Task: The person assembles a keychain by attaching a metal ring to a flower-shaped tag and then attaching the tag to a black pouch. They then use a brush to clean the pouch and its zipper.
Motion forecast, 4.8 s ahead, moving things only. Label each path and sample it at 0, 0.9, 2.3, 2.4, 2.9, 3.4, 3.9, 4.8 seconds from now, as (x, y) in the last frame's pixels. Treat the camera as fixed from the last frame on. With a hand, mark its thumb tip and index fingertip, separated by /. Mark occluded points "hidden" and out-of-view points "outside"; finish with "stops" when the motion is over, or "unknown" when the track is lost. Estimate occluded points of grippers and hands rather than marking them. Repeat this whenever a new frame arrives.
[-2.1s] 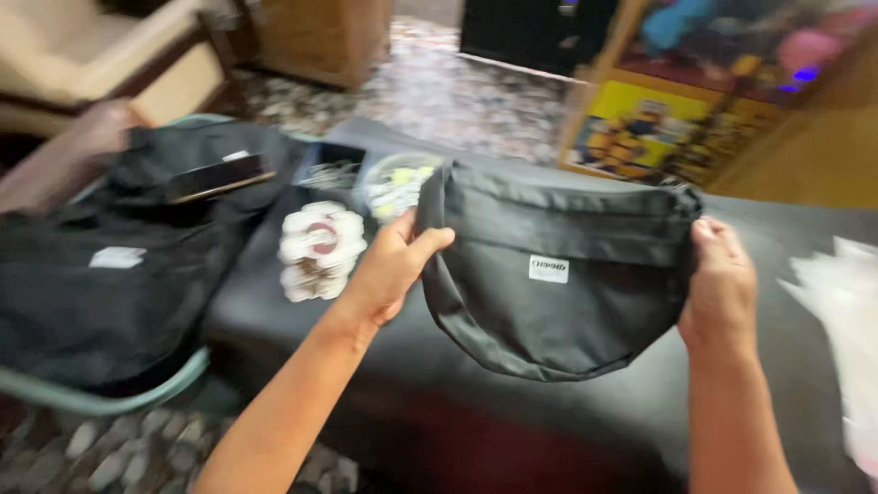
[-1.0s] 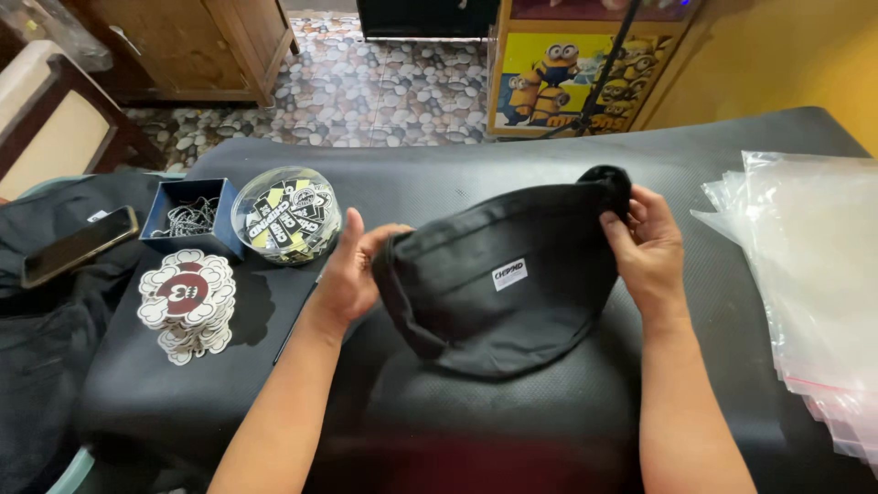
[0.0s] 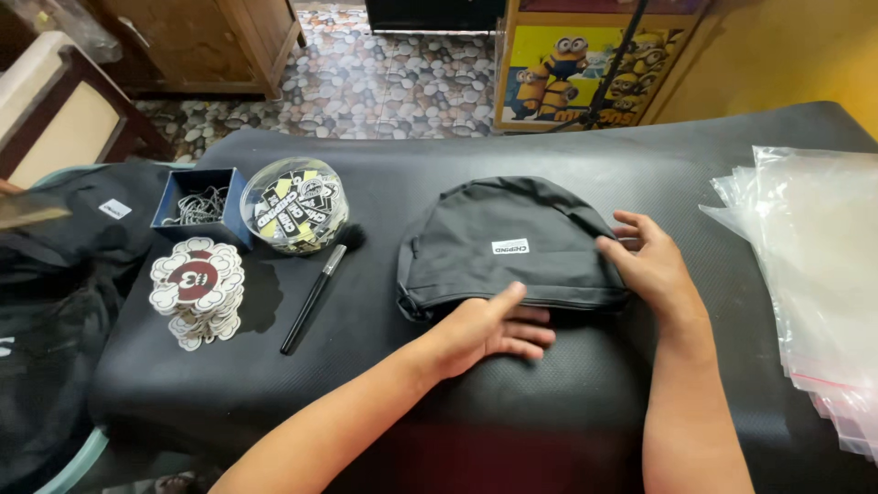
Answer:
black makeup brush: (320, 288) (328, 272) (523, 200) (490, 219) (328, 292) (288, 319) (300, 317) (300, 317)
left hand: (522, 286)/(542, 308) (337, 281)/(323, 284) (414, 236)/(396, 230) (400, 211)/(392, 222) (395, 229)/(400, 235) (228, 170)/(231, 179) (190, 197)/(227, 185) (206, 185)/(205, 202)
right hand: (596, 242)/(618, 216) (636, 244)/(635, 225) (551, 225)/(544, 206) (529, 242)/(514, 221) (365, 329)/(370, 320) (307, 371)/(296, 331) (337, 335)/(326, 306) (247, 303)/(229, 274)

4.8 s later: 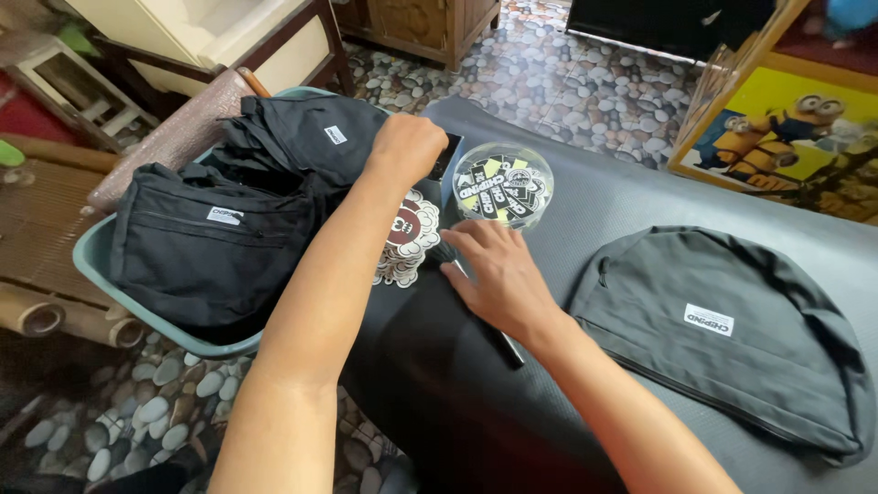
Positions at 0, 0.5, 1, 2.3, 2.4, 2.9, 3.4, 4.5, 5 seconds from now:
maroon and white flower-shaped tag: (405, 226) (405, 226) (396, 225) (664, 266) (685, 274) (691, 286) (685, 294) (671, 285) (681, 283)
thin metal keychain loop: hidden hidden hidden (621, 216) (635, 230) (661, 277) (675, 292) (808, 307) (750, 303)
left hand: (427, 143)/(421, 158) (430, 144)/(422, 154) (428, 135)/(420, 138) (618, 209)/(609, 216) (635, 216)/(630, 225) (666, 278)/(660, 279) (672, 298)/(668, 291) (657, 268)/(649, 260) (668, 268)/(654, 267)
right hand: (447, 269)/(442, 236) (406, 261)/(407, 227) (380, 258)/(406, 233) (680, 263)/(663, 255) (673, 296)/(702, 266) (672, 316)/(711, 278) (684, 293)/(695, 289) (796, 305)/(822, 288) (746, 300)/(762, 298)

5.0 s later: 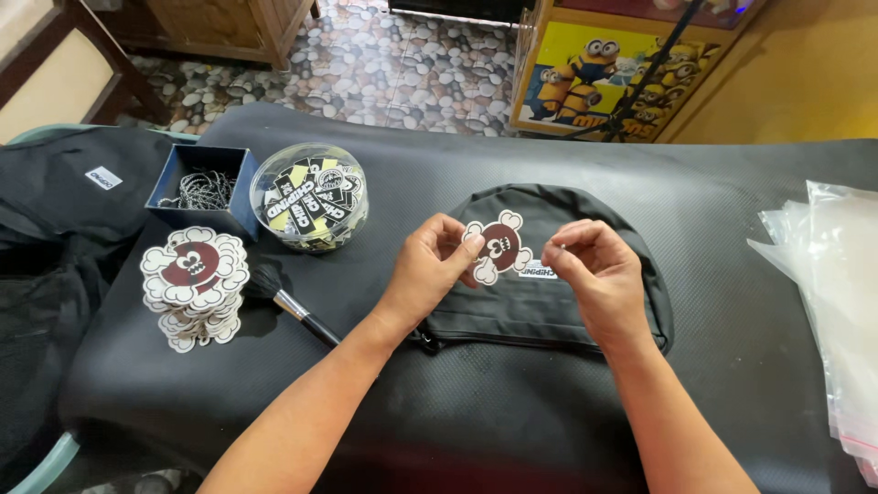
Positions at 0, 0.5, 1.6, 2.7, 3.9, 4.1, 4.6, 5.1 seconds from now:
maroon and white flower-shaped tag: (498, 248) (501, 247) (502, 250) (503, 251) (503, 253) (503, 251) (488, 275) (478, 289)
thin metal keychain loop: (554, 251) (513, 249) (503, 264) (498, 258) (500, 259) (496, 261) (470, 285) (456, 304)
left hand: (482, 238)/(473, 240) (480, 233)/(481, 240) (490, 240)/(490, 245) (495, 263)/(493, 244) (496, 262)/(497, 254) (492, 255)/(491, 254) (463, 285)/(455, 285) (451, 309)/(436, 310)
right hand: (550, 249)/(561, 243) (517, 258)/(515, 242) (502, 264)/(509, 259) (506, 259)/(503, 255) (505, 262)/(512, 255) (498, 269)/(500, 250) (478, 287)/(481, 273) (464, 321)/(465, 287)

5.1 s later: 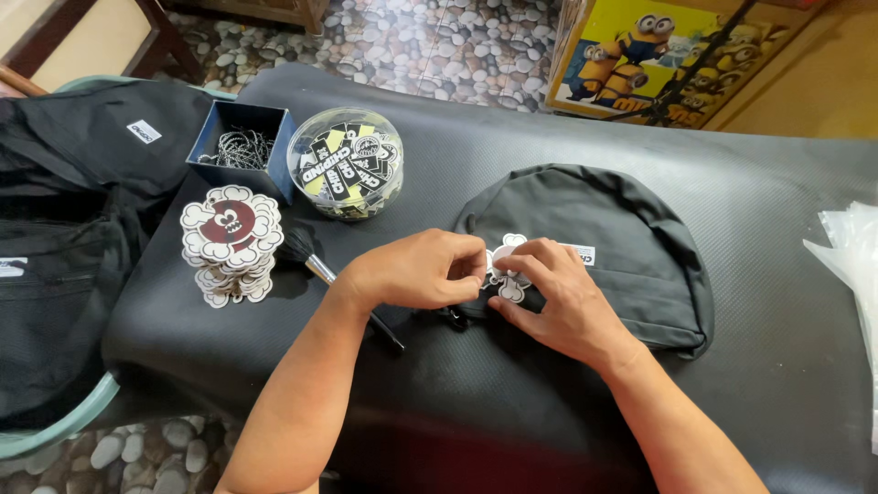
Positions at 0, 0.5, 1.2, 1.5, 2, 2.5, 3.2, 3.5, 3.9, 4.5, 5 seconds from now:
thin metal keychain loop: (488, 281) (490, 291) (477, 304) (469, 308) (463, 305) (463, 303) stops
left hand: (484, 286)/(467, 285) (481, 298)/(478, 293) (442, 321)/(434, 315) (446, 315)/(433, 319) (451, 310)/(444, 310) (451, 305)/(446, 308) (450, 303)/(445, 304) (451, 299)/(446, 303) (453, 302)/(449, 293) (451, 300)/(446, 307) (455, 302)/(454, 309)
right hand: (494, 299)/(499, 264) (490, 301)/(500, 285) (481, 305)/(483, 302) (471, 310)/(474, 309) (472, 310)/(473, 304) (470, 306)/(474, 304) (465, 309)/(466, 306) (464, 312)/(464, 305) (462, 308)/(466, 301) stops

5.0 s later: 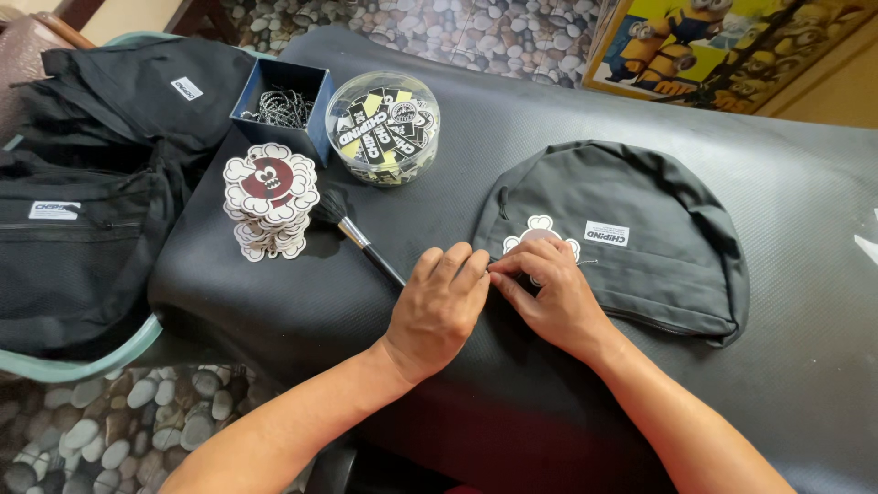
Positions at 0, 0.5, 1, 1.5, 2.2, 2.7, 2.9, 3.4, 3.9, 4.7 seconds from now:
maroon and white flower-shaped tag: (540, 246) (540, 246) (535, 253) (522, 259) (518, 265) (514, 266) (514, 267) (517, 267) stops
thin metal keychain loop: (490, 269) (490, 267) (497, 275) (502, 277) (521, 253) (516, 249) (521, 248) (530, 242) stops
left hand: (487, 270)/(484, 278) (489, 273)/(476, 284) (475, 290)/(464, 295) (479, 284)/(467, 288) (526, 236)/(520, 216) (527, 234)/(513, 214) (532, 238)/(513, 215) (532, 246)/(527, 223) (528, 251)/(527, 241) (524, 242)/(524, 236)
right hand: (493, 277)/(498, 272) (497, 281)/(492, 274) (563, 262)/(553, 238) (542, 270)/(545, 265) (535, 263)/(538, 249) (524, 254)/(545, 200) (526, 255)/(539, 203) (535, 246)/(540, 234) (539, 238)/(540, 231) (558, 229)/(547, 231)

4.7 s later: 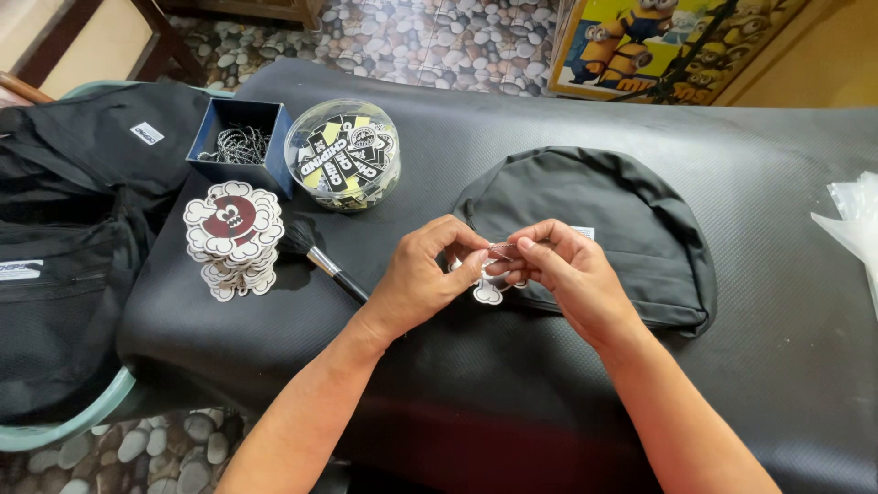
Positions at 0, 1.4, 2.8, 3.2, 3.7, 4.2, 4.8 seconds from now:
thin metal keychain loop: (499, 254) (498, 259) (486, 273) (490, 267) (484, 260) (472, 260) (476, 265)
left hand: (488, 256)/(487, 250) (492, 269)/(486, 265) (477, 271)/(484, 262) (480, 273)/(485, 272) (476, 268)/(474, 263) stops
right hand: (520, 240)/(511, 242) (515, 255)/(509, 261) (492, 289)/(490, 271) (505, 271)/(493, 259) (492, 275)/(479, 252) (484, 275)/(469, 258) (483, 272)/(480, 264)

